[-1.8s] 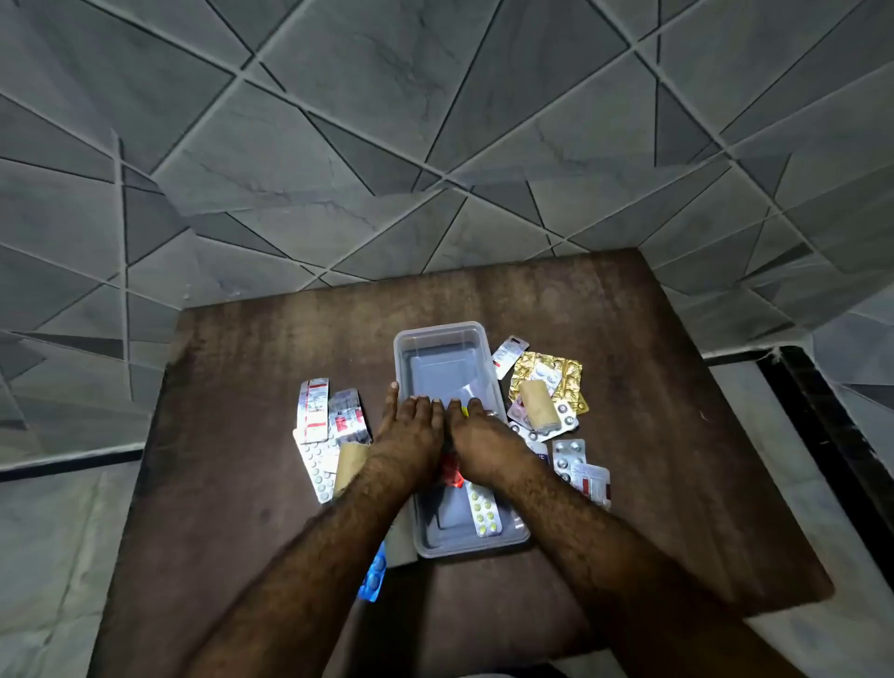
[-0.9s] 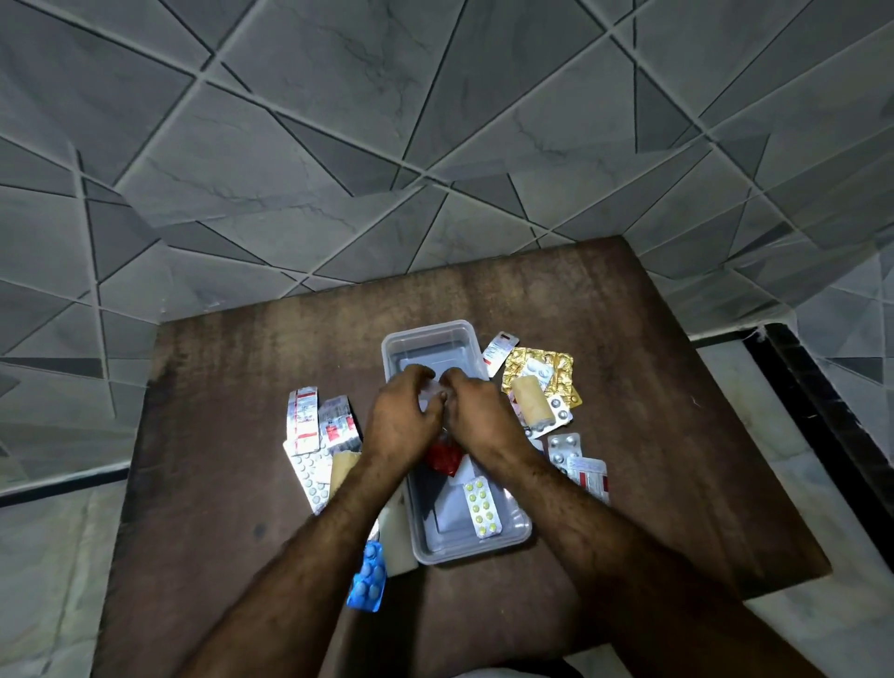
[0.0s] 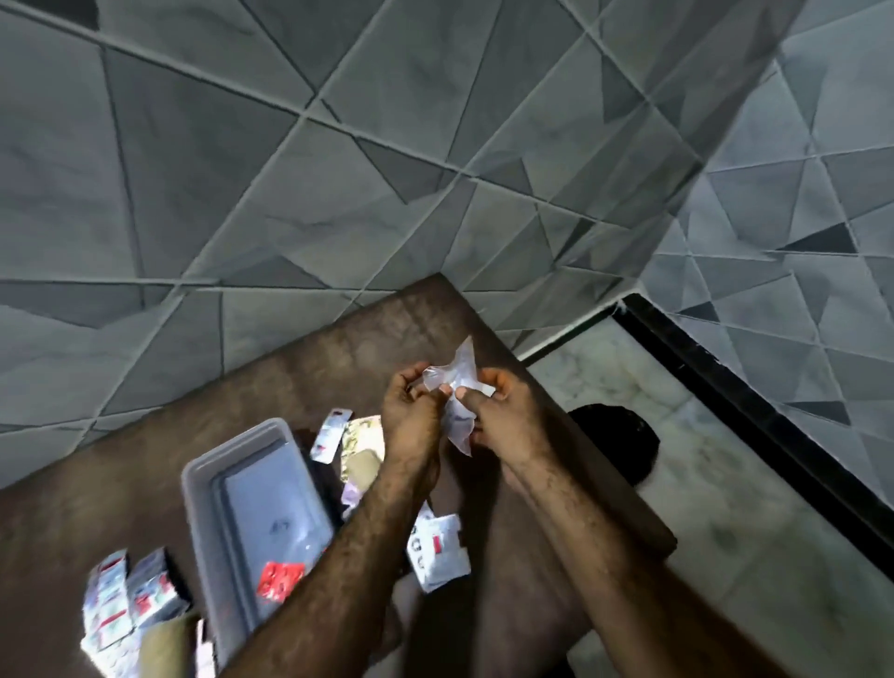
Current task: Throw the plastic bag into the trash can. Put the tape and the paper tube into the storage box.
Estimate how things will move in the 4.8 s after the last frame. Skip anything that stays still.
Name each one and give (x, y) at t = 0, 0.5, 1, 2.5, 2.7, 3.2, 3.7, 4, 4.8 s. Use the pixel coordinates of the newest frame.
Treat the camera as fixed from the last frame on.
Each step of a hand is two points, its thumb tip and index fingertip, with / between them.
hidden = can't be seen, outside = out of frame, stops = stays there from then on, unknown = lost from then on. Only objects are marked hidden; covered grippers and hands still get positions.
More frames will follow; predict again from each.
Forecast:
clear plastic bag: (458, 389) (642, 353) (649, 410) (599, 435) (599, 435) hidden hidden hidden hidden
long tan paper tube: (168, 651) (168, 651) (168, 651) (168, 651) (168, 651) (168, 651) (168, 651) (168, 651) (131, 647)
adhesive tape roll: (368, 557) (368, 557) (368, 557) (368, 557) (368, 557) (368, 557) (368, 557) (368, 557) (362, 532)
left hand: (445, 394)/(434, 370) (636, 353)/(639, 350) (634, 405)/(642, 403) (648, 346)/(636, 343) (616, 313)/(601, 307) (448, 365)/(428, 345) (230, 554)/(208, 525) (175, 613)/(162, 579) (151, 622)/(98, 618)
right hand: (459, 390)/(465, 379) (652, 353)/(654, 344) (654, 413)/(651, 413) (654, 349)/(653, 351) (625, 322)/(626, 318) (449, 378)/(446, 356) (299, 510)/(300, 477) (321, 537)/(299, 501) (353, 564)/(342, 501)

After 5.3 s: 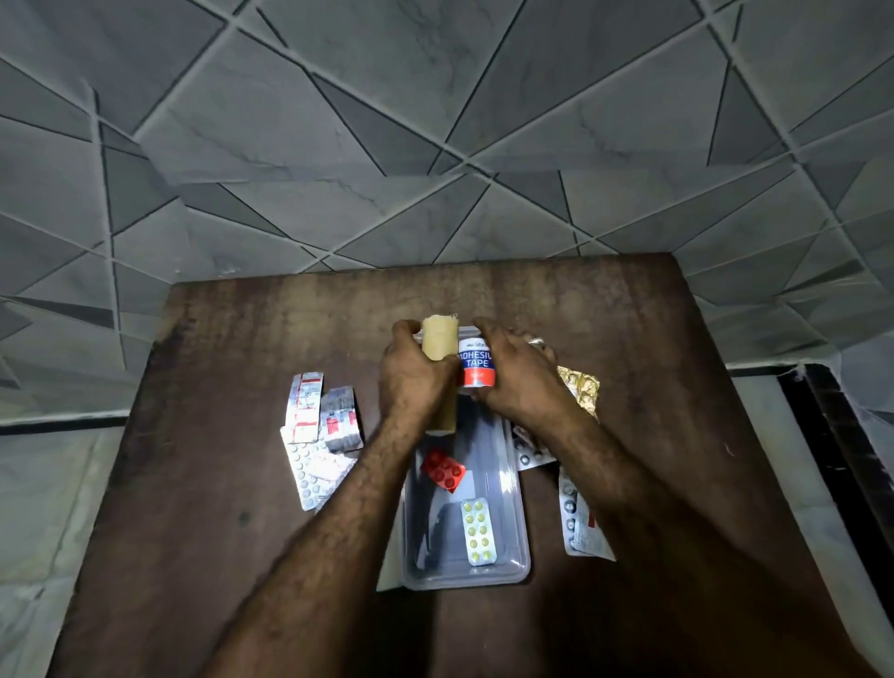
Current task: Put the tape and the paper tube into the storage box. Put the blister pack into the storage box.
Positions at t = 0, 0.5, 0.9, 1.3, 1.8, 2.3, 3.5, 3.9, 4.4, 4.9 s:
long tan paper tube: (440, 370) (437, 364) (434, 395) stops
white bandage roll: (391, 562) (391, 562) (391, 562) (391, 562) (385, 553) (368, 460) (458, 465) stops
short tan bandage roll: hidden hidden hidden (545, 420) (541, 425) (521, 399) (482, 432) stops
silver ten-pill blister pack: (573, 510) (573, 510) (573, 510) (573, 510) (573, 510) (573, 510) (573, 510) (573, 510) (569, 506) (567, 464)
left hand: (457, 356)/(420, 325) (441, 363)/(418, 352) (417, 366)/(421, 355) (371, 549)/(361, 482) (393, 598)/(393, 499) (379, 501)/(349, 416) (367, 426)/(345, 410) (338, 421)/(311, 439) (345, 423)/(322, 432) (332, 432)/(333, 430)
right hand: (467, 384)/(479, 315) (460, 388)/(465, 321) (473, 381)/(486, 315) (538, 455)/(538, 383) (549, 456)/(534, 392) (506, 437)/(524, 354) (561, 445)/(569, 409) (560, 504)/(589, 457) (575, 489)/(583, 475) (590, 451)/(590, 448)

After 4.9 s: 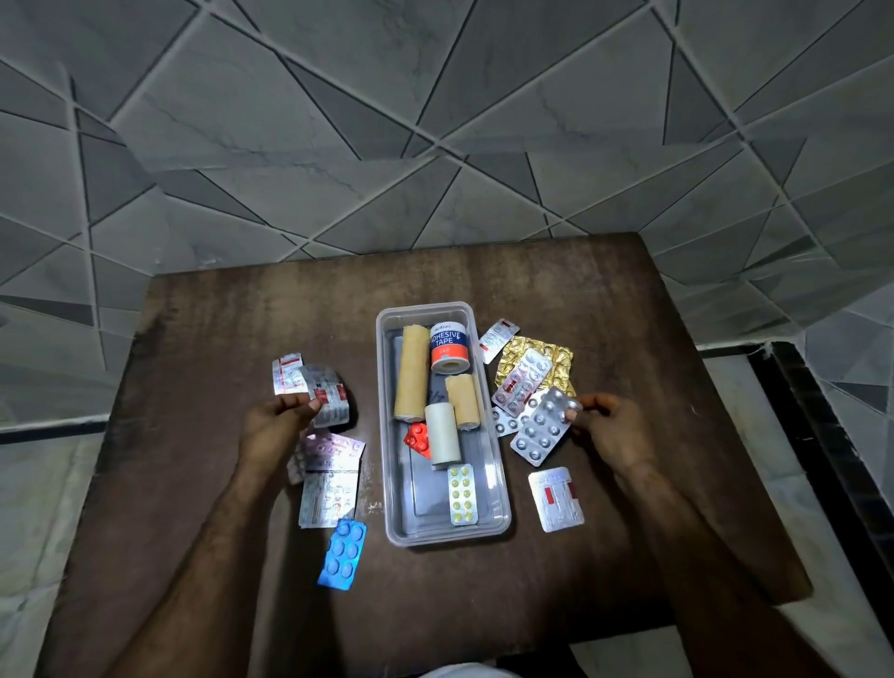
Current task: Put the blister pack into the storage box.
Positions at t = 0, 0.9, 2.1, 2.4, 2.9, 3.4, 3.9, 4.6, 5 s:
dark foil blister pack with red print: (327, 397) (421, 469) (410, 459) (408, 470) (403, 491) stops
silver ten-pill blister pack: (543, 426) (472, 473) stops
white printed foil blister pack: (330, 493) (330, 493) (330, 493) (330, 493) (330, 493) (334, 487) (332, 486) (421, 465) (441, 493)
square blister pack with red marks: (556, 499) (556, 499) (556, 499) (556, 499) (556, 499) (552, 497) (556, 499) (494, 394) (443, 427)
left hand: (319, 406)/(319, 404) (411, 486)/(408, 492) (428, 487)/(433, 466) (431, 450)/(427, 448) (337, 491)/(301, 500) (337, 492)/(305, 496) (316, 487)/(306, 489) (397, 470)/(393, 470) (419, 480)/(413, 480)
right hand: (564, 413)/(565, 410) (478, 435)/(476, 432) (474, 445)/(468, 434) (475, 427)/(471, 411) (543, 512)/(557, 453) (543, 519)/(556, 465) (562, 479)/(560, 467) (520, 368)/(518, 362) (458, 394)/(454, 390)

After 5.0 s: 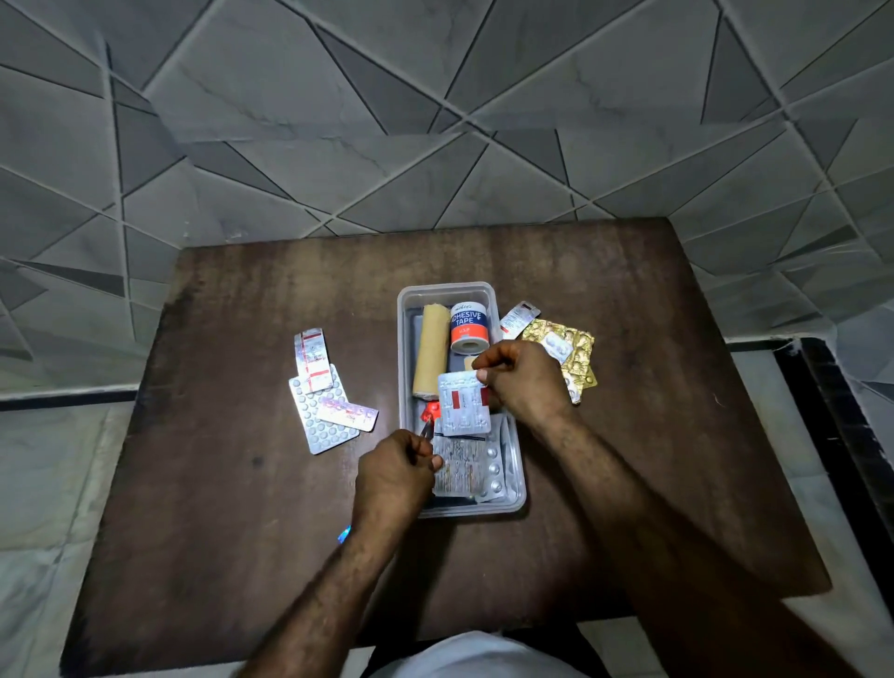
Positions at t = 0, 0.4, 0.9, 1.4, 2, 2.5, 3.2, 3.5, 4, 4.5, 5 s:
square blister pack with red marks: (464, 403) (454, 434) (455, 453) (438, 466) stops
small pink blister pack: (346, 414) (346, 414) (346, 414) (355, 413) (364, 414) (366, 358) (420, 350) (430, 355) (424, 348) (420, 378) (427, 368)
long pinkish foil blister pack: (555, 347) (555, 347) (555, 347) (539, 354) (541, 346) (542, 334) (461, 311) (429, 311) (424, 309) (419, 317) (419, 326)
left hand: (436, 455)/(431, 455) (438, 460)/(431, 447) (428, 449)/(427, 448) (340, 435)/(346, 409) (353, 422)/(355, 406) (372, 377)/(358, 368) (436, 360)/(412, 369) (443, 373)/(432, 368) (435, 372)/(429, 369) (403, 368)/(401, 358) (364, 378)/(359, 376)
right hand: (478, 373)/(474, 368) (476, 409)/(460, 405) (470, 420)/(457, 412) (538, 379)/(534, 371) (516, 382)/(545, 361) (552, 362)/(556, 367) (475, 338)/(480, 338) (448, 342)/(449, 333) (440, 348)/(435, 338) (428, 379)/(415, 362) (492, 340)/(487, 333)

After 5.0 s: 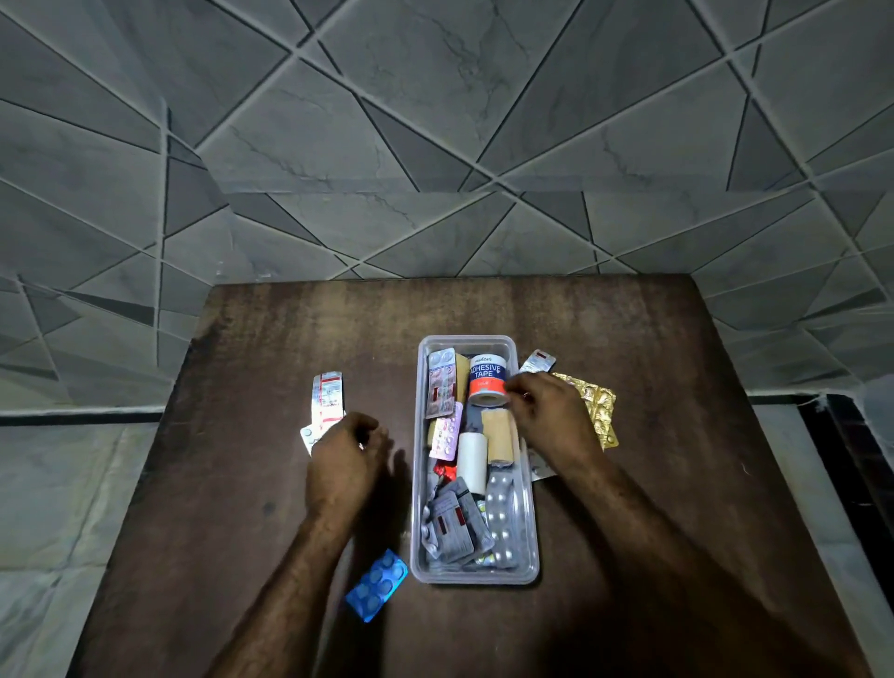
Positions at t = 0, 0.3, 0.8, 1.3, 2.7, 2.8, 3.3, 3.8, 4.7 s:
blue blister pack: (376, 584) (376, 584) (388, 580) (384, 583) (463, 451) (466, 451) (460, 448) stops
silver blister pack with red-striped back: (541, 466) (541, 466) (543, 466) (550, 469) hidden hidden hidden (486, 436) (491, 435)
left hand: (383, 430)/(377, 427) (387, 533)/(363, 526) (402, 573)/(383, 544) (398, 568)/(383, 539) (461, 431)/(459, 426) (460, 430)/(457, 423) (453, 426)/(447, 421) (443, 417)/(440, 412) (356, 412)/(325, 416)
right hand: (513, 397)/(508, 389) (562, 463)/(544, 445) (563, 473)/(536, 431) (562, 477)/(562, 458) (495, 421)/(496, 395) (487, 425)/(486, 398) (472, 444)/(478, 405) (495, 405)/(494, 398) (573, 433)/(602, 423)

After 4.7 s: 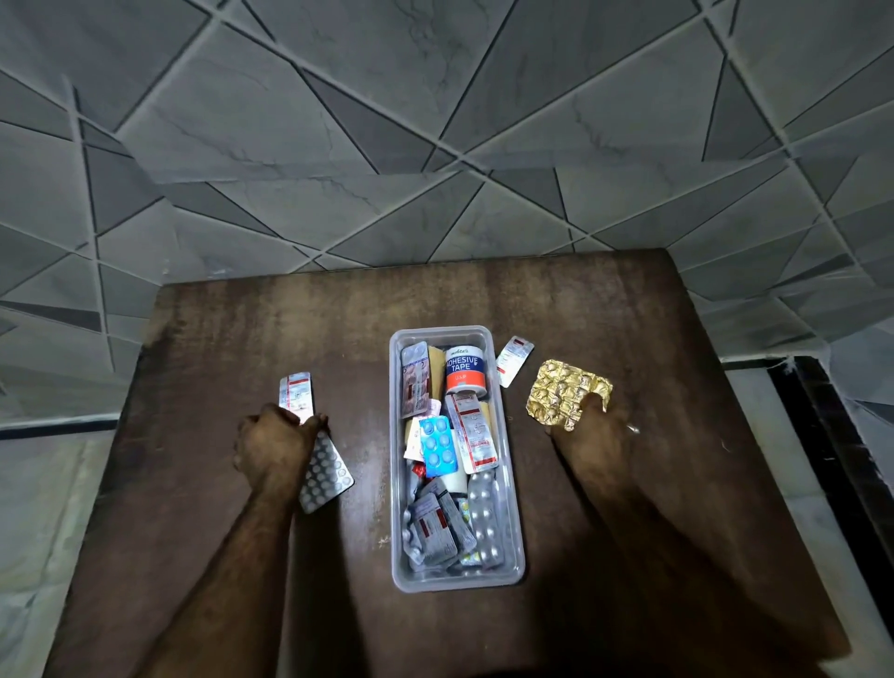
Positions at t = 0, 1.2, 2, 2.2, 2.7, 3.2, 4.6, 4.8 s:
long white blister strip with red stripe: (296, 398) (383, 401) (439, 497) (438, 499) (437, 501) (438, 522) stops
large gold blister pack: (567, 396) (539, 364) (457, 439) stops
large silver blister pack of small pills: (323, 471) (323, 471) (323, 471) (323, 471) (323, 471) (315, 457) (310, 446) (317, 414)
left hand: (328, 415)/(296, 421) (406, 427)/(376, 410) (472, 530)/(432, 503) (474, 533)/(433, 502) (456, 499)/(432, 479) (339, 453)/(292, 459) (280, 437)/(277, 426) (284, 401)/(281, 389)
right hand: (555, 421)/(584, 409) (565, 379)/(572, 368) (490, 438)/(489, 429) (493, 443)/(481, 435) (486, 448)/(476, 438) (534, 381)/(541, 383) (502, 358)/(513, 369) (523, 352)/(527, 362)

